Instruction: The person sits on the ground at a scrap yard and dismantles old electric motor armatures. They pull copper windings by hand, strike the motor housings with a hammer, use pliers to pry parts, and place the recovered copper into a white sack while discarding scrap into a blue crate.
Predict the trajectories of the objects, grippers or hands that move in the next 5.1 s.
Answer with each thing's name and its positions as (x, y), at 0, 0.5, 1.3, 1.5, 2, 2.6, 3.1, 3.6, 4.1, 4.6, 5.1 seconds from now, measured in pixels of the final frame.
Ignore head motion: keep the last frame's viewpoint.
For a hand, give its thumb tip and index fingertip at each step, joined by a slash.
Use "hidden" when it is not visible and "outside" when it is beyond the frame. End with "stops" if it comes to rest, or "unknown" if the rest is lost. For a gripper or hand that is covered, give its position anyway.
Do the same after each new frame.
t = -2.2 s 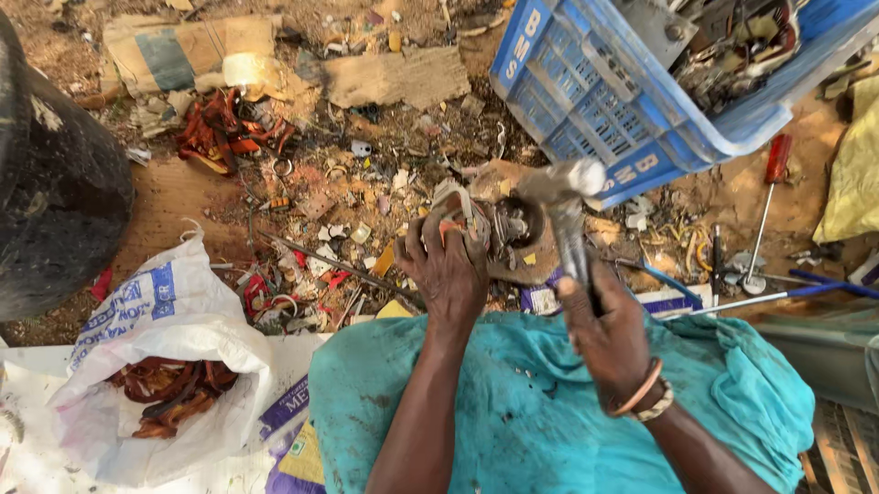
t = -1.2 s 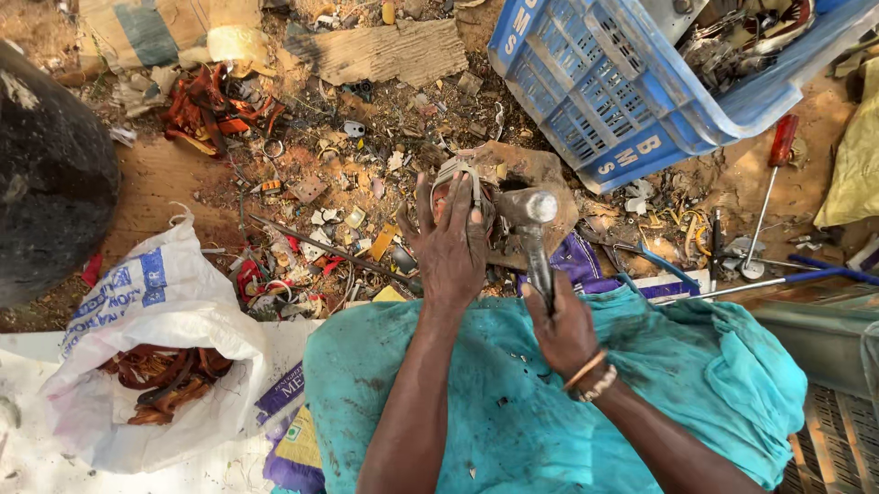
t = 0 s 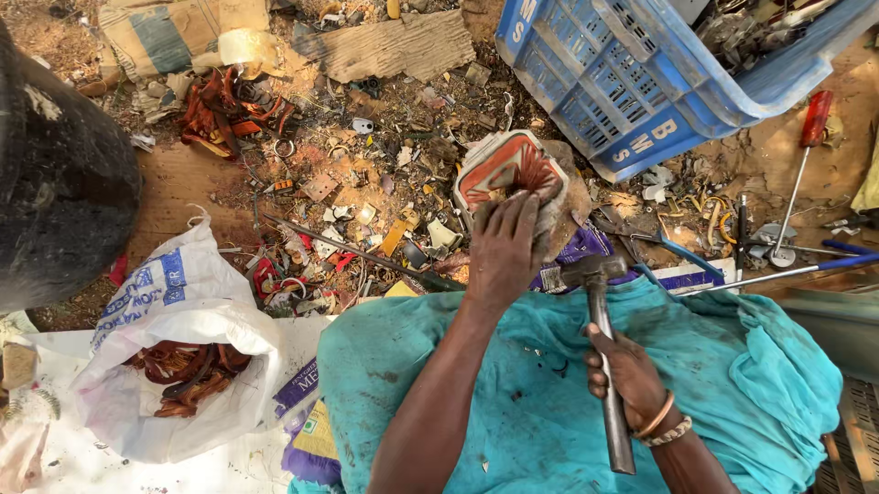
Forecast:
steel-handled hammer: (602, 336) (576, 344) stops
copper-wound coil in grey plastic frame: (511, 185) (477, 196) (294, 192) (304, 184) (314, 195) (228, 221) (263, 195) (478, 199) (480, 202) (478, 204) (474, 208)
grey plastic ring collar assembly: hidden (519, 216) (342, 161) (354, 151) (343, 153) (254, 169) (303, 157) (511, 229) (543, 244) (542, 235) (541, 223)
left hand: (544, 233)/(528, 193) (460, 201)/(451, 182) (258, 206)/(280, 193) (272, 199)/(296, 189) (279, 201)/(294, 188) (198, 242)/(230, 228) (243, 209)/(260, 196) (464, 204)/(453, 184) (441, 186)/(452, 187) (438, 179)/(450, 185) (431, 177)/(442, 188)
right hand: (589, 330)/(584, 336) (521, 274)/(567, 202) (411, 251)/(396, 230) (409, 253)/(395, 239) (379, 148)/(392, 118) (348, 201)/(351, 191) (262, 114)/(280, 48) (486, 265)/(511, 182) (515, 264)/(537, 208) (519, 248)/(544, 210) (522, 235)/(546, 214)

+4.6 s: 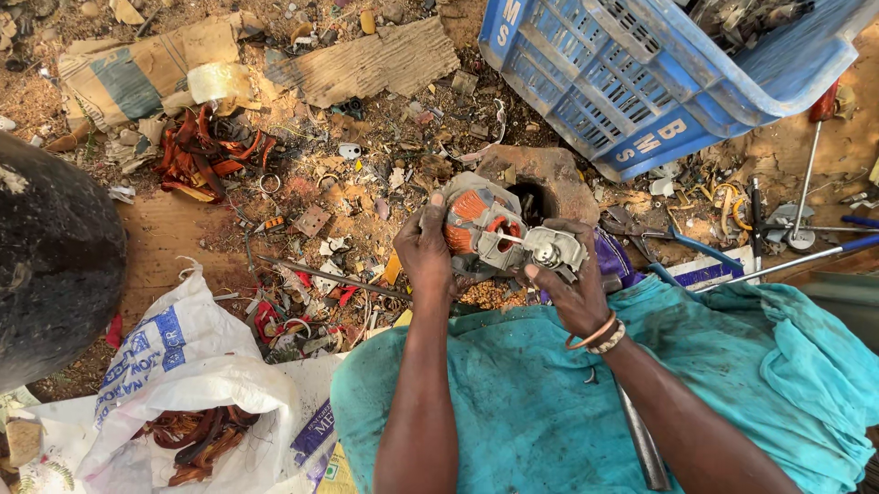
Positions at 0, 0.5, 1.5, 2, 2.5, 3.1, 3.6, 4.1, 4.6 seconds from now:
copper-wound coil in grey plastic frame: (481, 224) (477, 227) (473, 219) (490, 204) (490, 212) (506, 225) (558, 220) (553, 237) (531, 213)
grey plastic ring collar assembly: (552, 251) (549, 237) (604, 263) (564, 192) hidden hidden hidden hidden hidden
left hand: (436, 201)/(449, 204) (428, 199)/(441, 207) (422, 194)/(433, 196) (443, 176)/(440, 186) (444, 187)/(453, 187) (462, 214)/(474, 209) (464, 216)/(491, 207) (504, 238)/(495, 218) (497, 221)/(474, 200)
right hand: (529, 268)/(551, 224) (531, 252)/(553, 226) (646, 249)/(608, 230) (614, 186)/(571, 163) (598, 269)/(592, 249) (503, 281)/(551, 213) (573, 258)/(583, 231) (605, 236)/(568, 221) (720, 268)/(717, 259)

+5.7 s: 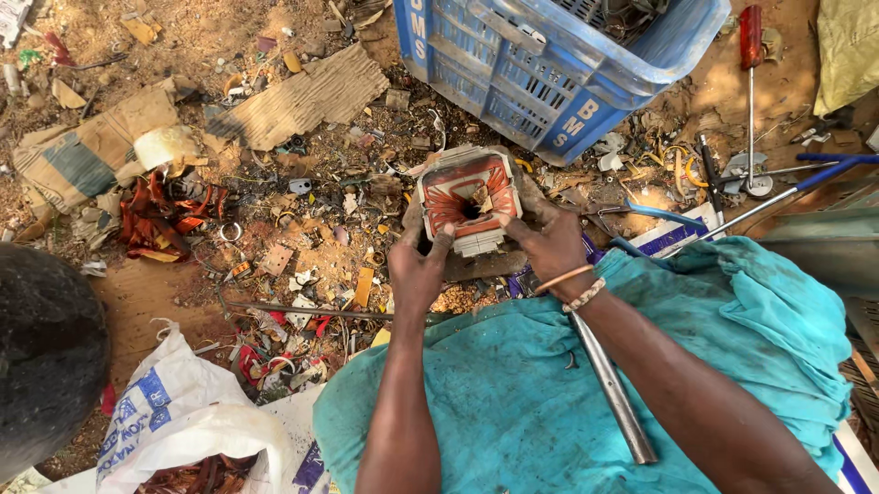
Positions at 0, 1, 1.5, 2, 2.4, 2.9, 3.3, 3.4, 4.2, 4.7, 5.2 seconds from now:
steel-handled hammer: (596, 351) (601, 351) (600, 328) (570, 291) (667, 313) (676, 328) (631, 306) (555, 305) (602, 299) (674, 304) (691, 248)
copper-wound coil in grey plastic frame: (470, 200) (452, 230) (452, 224) (456, 215) (455, 211) (463, 208) (456, 207) (457, 206) (452, 199) stops
left hand: (453, 227)/(439, 216) (417, 242)/(411, 219) (414, 249)/(410, 224) (424, 245)/(415, 215) (422, 243)/(411, 215) (437, 247)/(420, 210) (427, 251)/(413, 212) (427, 251)/(413, 211) (421, 243)/(408, 206) stops
right hand: (505, 221)/(504, 201) (556, 319)/(575, 279) (568, 309)/(566, 294) (559, 318)/(609, 234) (583, 330)/(660, 241) (596, 316)/(677, 230) (583, 322)/(645, 236) (545, 305)/(588, 227) (587, 321)/(646, 236) (630, 307)/(723, 217) (626, 248)/(723, 144)

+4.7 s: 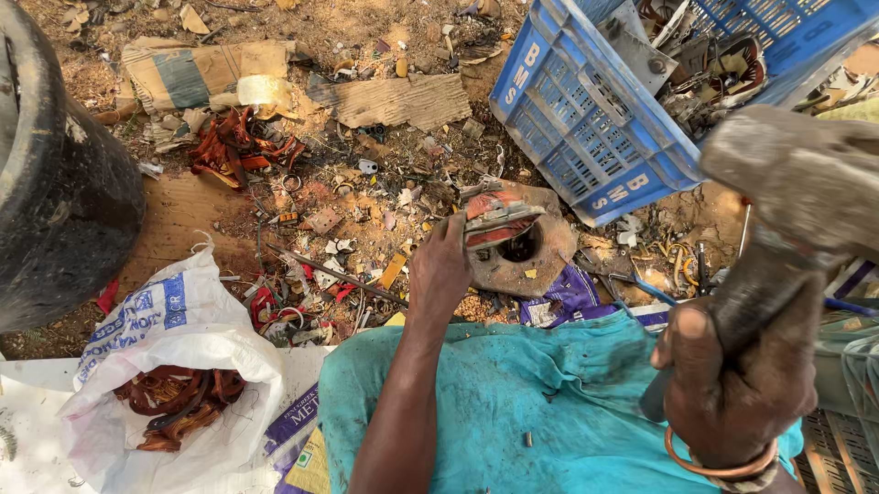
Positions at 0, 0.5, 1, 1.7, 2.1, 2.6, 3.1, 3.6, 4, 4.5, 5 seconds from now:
steel-handled hammer: (764, 268) (794, 222) (656, 266) (561, 313) (561, 313) (561, 313) (561, 313) (587, 291) (588, 344) (683, 314) (635, 285)
copper-wound coil in grey plastic frame: (499, 217) (502, 220) (499, 216) (495, 212) (501, 208) (500, 216) (516, 248) (482, 229) (494, 262) (533, 252) (531, 252)
small metal clip: (527, 439) (527, 439) (527, 439) (538, 386) (543, 360) hidden hidden hidden hidden hidden hidden
left hand: (458, 251)/(460, 215) (458, 251)/(464, 215) (460, 239)/(460, 194) (462, 232)/(465, 193) (471, 225)/(474, 188) (471, 242)/(479, 200) (430, 226)/(446, 238) (477, 257)/(464, 228) (477, 283)/(475, 249) (511, 262)/(508, 238) (510, 267)/(510, 239)
right hand: (672, 319)/(760, 264) (681, 272)/(770, 215) (626, 308)/(661, 251) (526, 445)/(528, 423) (566, 348)/(547, 344) (531, 209)/(571, 172) (540, 271)/(535, 257) (555, 289)/(588, 241) (571, 322)/(567, 326) (655, 333)/(660, 296) (602, 305)/(630, 265)

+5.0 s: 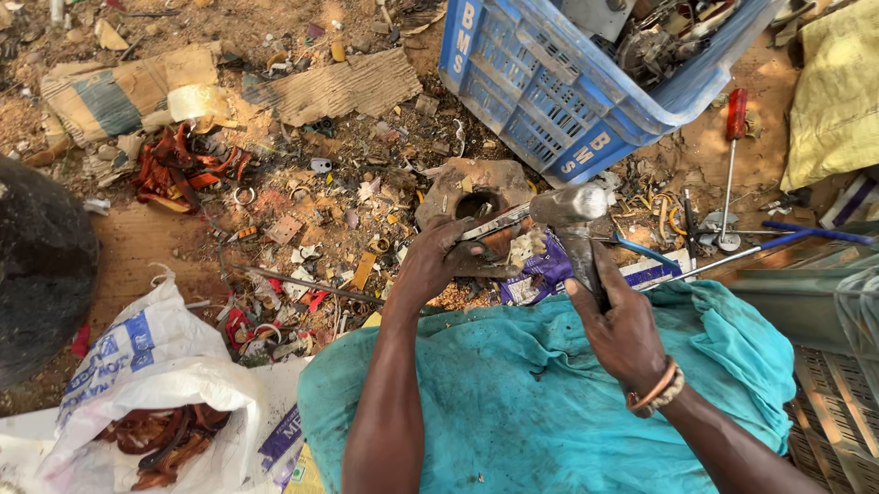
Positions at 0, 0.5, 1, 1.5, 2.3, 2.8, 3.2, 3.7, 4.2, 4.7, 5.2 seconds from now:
steel-handled hammer: (585, 268) (558, 263) (671, 285) (552, 359) stops
copper-wound coil in grey plastic frame: (500, 231) (496, 228) (503, 225) (510, 229) (505, 237) (507, 236) (506, 235) (521, 228) (518, 234) (507, 232) (507, 232)
left hand: (480, 249)/(477, 220) (478, 248)/(474, 226) (500, 246)/(486, 216) (504, 241)/(506, 221) (496, 237)/(494, 226) (496, 245)/(494, 233) (493, 251)/(493, 239) (516, 240)/(510, 224) (497, 243)/(493, 215) (382, 270)/(381, 270) (271, 251)/(241, 245)
right hand: (568, 283)/(595, 236) (566, 279)/(584, 246) (647, 302)/(647, 278) (532, 348)/(532, 336) (525, 239)/(526, 215) (639, 259)/(638, 256) (684, 238)/(684, 231) (641, 242)/(641, 235) (414, 317)/(405, 298) (455, 354)/(449, 334) (497, 368)/(496, 355)

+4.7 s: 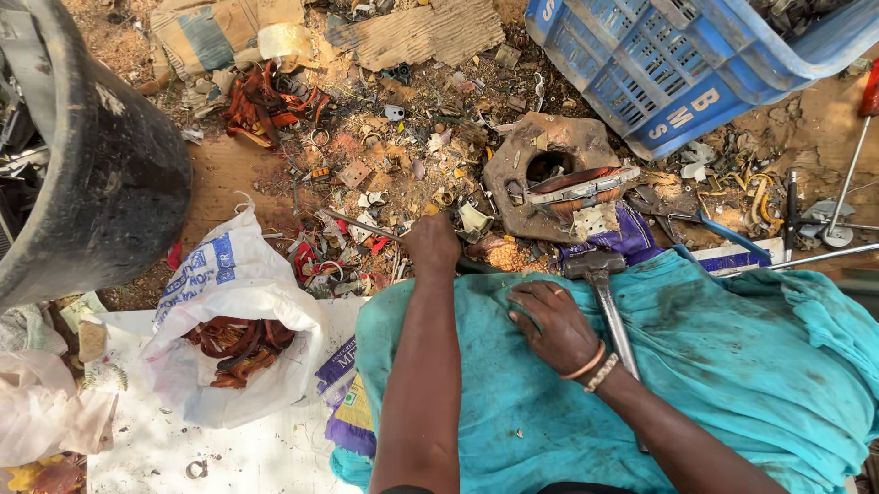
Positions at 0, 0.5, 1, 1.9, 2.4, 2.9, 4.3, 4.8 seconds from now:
copper-wound coil in grey plastic frame: (584, 193) (584, 193) (584, 193) (585, 198) (596, 194) (598, 191) (602, 195) (591, 193)
long screwdriver with dark green handle: (396, 237) (396, 237) (432, 251) (725, 327) (773, 322) (832, 289) outside (839, 189)
left hand: (443, 225)/(442, 224) (345, 189)/(319, 179) (385, 196)/(365, 180) (591, 205)/(590, 177) (588, 203)/(597, 180) (595, 204)/(605, 186) (610, 199)/(605, 176) (587, 211)/(568, 175)
right hand: (510, 314)/(506, 292) (552, 333)/(551, 321) (446, 273)/(458, 247) (766, 442)/(785, 393) outside/(862, 402) outside outside (833, 425)/(820, 389)

